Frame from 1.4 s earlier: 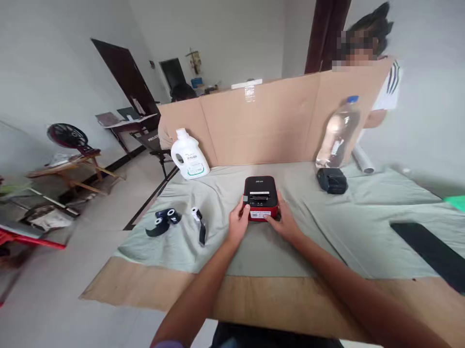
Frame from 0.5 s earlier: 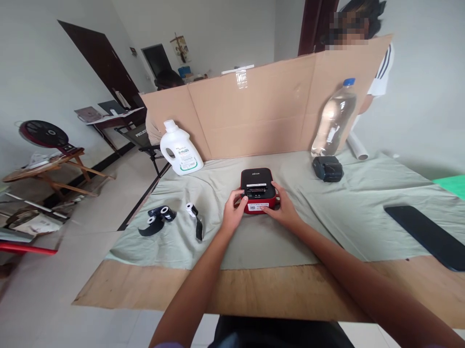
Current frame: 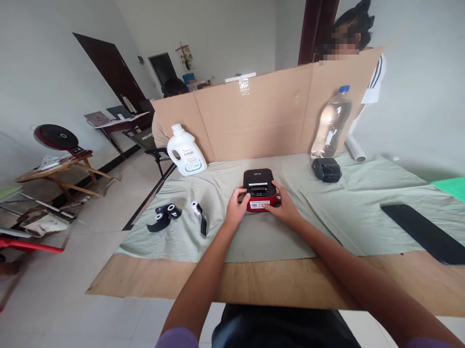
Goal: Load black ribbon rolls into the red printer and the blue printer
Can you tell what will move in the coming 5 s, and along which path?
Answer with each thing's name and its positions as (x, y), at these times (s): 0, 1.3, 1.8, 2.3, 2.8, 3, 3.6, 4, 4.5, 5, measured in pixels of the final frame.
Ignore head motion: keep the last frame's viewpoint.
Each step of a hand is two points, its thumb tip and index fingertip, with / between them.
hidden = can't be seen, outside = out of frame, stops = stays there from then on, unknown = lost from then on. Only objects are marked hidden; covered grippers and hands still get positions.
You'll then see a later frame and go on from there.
thin black ribbon roll: hidden hidden (252, 178) (195, 188) stops
black ribbon roll with white core: (197, 208) (197, 208) (197, 208) (197, 208) (196, 205) (194, 210) (195, 207) (258, 166) (255, 179) hidden
left hand: (248, 194)/(247, 192) (247, 195)/(247, 188) (248, 195)/(247, 187) (251, 194)/(248, 188) (249, 194)/(246, 187) (249, 195)/(247, 187) (248, 195)/(247, 187) (250, 199)/(243, 186) (259, 203)/(262, 196) (255, 199)/(258, 196)
right hand: (264, 205)/(271, 181) (262, 183)/(256, 183) (252, 178)/(249, 177) (194, 191)/(194, 188) (193, 206)/(195, 207) (190, 207)/(191, 211) (189, 210)/(192, 208) (249, 167)/(257, 169) (249, 180)/(255, 176) (268, 153)/(268, 153)

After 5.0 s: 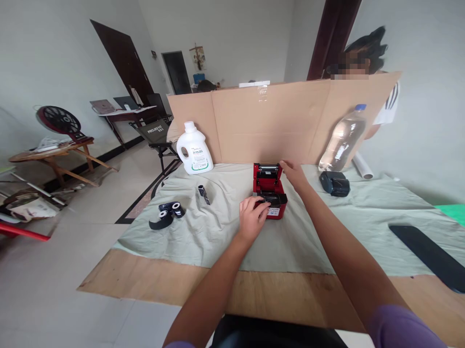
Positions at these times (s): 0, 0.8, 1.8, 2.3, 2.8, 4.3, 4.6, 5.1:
red and black printer: (270, 196) (269, 199) (269, 198) (268, 199) (266, 199) (202, 177) stops
thin black ribbon roll: (202, 191) (202, 191) (202, 191) (202, 191) (203, 196) (198, 218) stops
left hand: (266, 208)/(270, 205) (259, 203)/(256, 190) (256, 200)/(258, 193) (233, 192)/(231, 185) (204, 190)/(204, 186) (188, 176)/(188, 169) (198, 182)/(200, 170) (291, 249)/(292, 230)
right hand: (282, 163)/(281, 162) (282, 190)/(278, 180) stops

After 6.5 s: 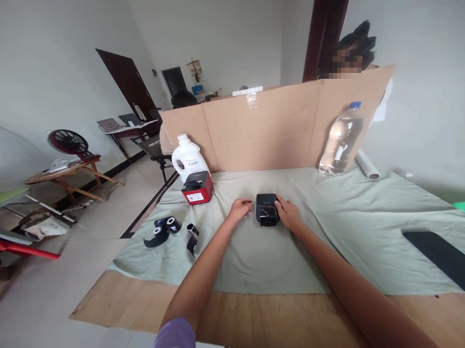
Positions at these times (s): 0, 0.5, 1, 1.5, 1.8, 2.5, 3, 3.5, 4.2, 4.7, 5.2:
thin black ribbon roll: (193, 232) (193, 232) (193, 232) (193, 232) (193, 232) (193, 232) (193, 232) (193, 232) (246, 199) (268, 197) (263, 197)
right hand: (276, 203)/(274, 196) (276, 203)/(274, 198) (276, 203)/(275, 197) (276, 204)/(274, 197) (275, 204)/(274, 197) (275, 203)/(275, 197) (275, 203)/(275, 197) (276, 202)/(274, 196) (274, 195)/(269, 194) (271, 200)/(267, 193) (269, 196)/(263, 193)

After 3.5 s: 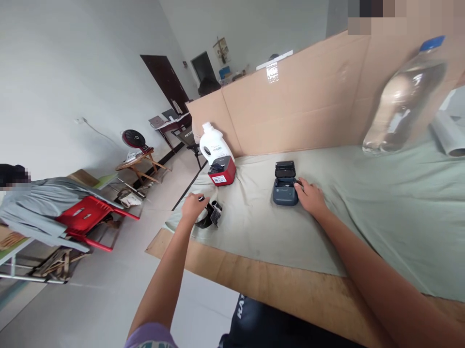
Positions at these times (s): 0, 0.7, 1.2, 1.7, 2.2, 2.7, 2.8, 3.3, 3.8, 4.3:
thin black ribbon roll: (217, 208) (263, 179) (287, 179) (284, 178) (284, 179) hidden hidden hidden hidden hidden
left hand: (210, 199)/(206, 200) (267, 182)/(265, 176) (288, 194)/(288, 184) (289, 196)/(289, 192) (290, 198)/(290, 195) (289, 200)/(292, 193) (289, 200)/(292, 194) (291, 201)/(293, 201) (264, 184)/(267, 183) (286, 208)/(285, 188)
right hand: (297, 184)/(298, 178) (292, 176)/(288, 175) (290, 182)/(286, 174) (290, 178)/(283, 174) (289, 179)/(284, 176) (288, 173)/(291, 160) (288, 171)/(289, 160) (290, 183)/(283, 179) (288, 182)/(286, 175) (291, 183)/(291, 178)

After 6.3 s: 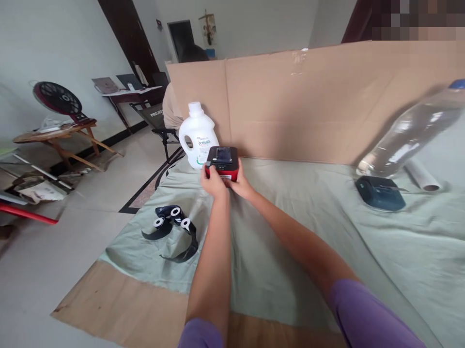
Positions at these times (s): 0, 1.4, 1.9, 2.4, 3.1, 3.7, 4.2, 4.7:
red and black printer: (222, 164) (312, 219) (310, 219) (310, 223) (309, 222) (307, 223) (298, 223) (288, 218)
black ribbon roll with white core: hidden hidden hidden hidden hidden hidden (283, 185) (202, 195)
left hand: (211, 168)/(206, 163) (286, 222)/(282, 211) (282, 218)/(280, 214) (278, 209)/(283, 214) (278, 213)/(284, 217) (278, 213)/(281, 220) (282, 213)/(282, 208) (280, 213)/(288, 212)
right hand: (225, 177)/(243, 153) (300, 232)/(318, 207) (301, 232)/(317, 208) (302, 231)/(317, 207) (310, 232)/(318, 205) (295, 203)/(290, 207) (277, 183)/(275, 182) (202, 195)/(198, 189)

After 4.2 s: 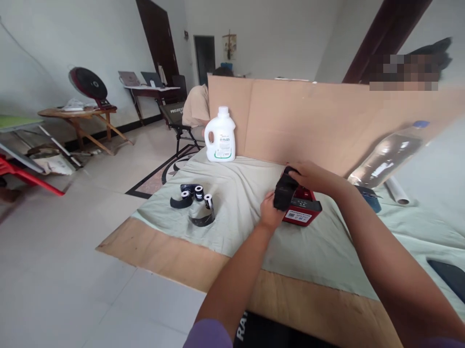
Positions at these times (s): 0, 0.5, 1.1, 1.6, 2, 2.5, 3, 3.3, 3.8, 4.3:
black ribbon roll with white core: (290, 176) (219, 181) stops
black ribbon roll with white core: (209, 202) (209, 202) (209, 200) (206, 204) (208, 203) (303, 174) (298, 193) (305, 199) hidden hidden
left hand: (286, 198)/(286, 195) (286, 197)/(291, 197) (289, 201)/(290, 197) (292, 203)/(291, 199) (291, 203)/(291, 200) (286, 204)/(285, 195) (294, 214)/(302, 203) (293, 210)/(302, 205) (294, 209)/(303, 206) (288, 202)/(290, 190)
right hand: (285, 174)/(284, 174) (219, 181)/(216, 177) (203, 200)/(207, 199) (202, 207)/(204, 209) (204, 208)/(203, 204) (303, 177)/(297, 175) (298, 194)/(294, 194) (306, 183)/(309, 191) (319, 178)/(318, 172) (316, 196)/(311, 184)

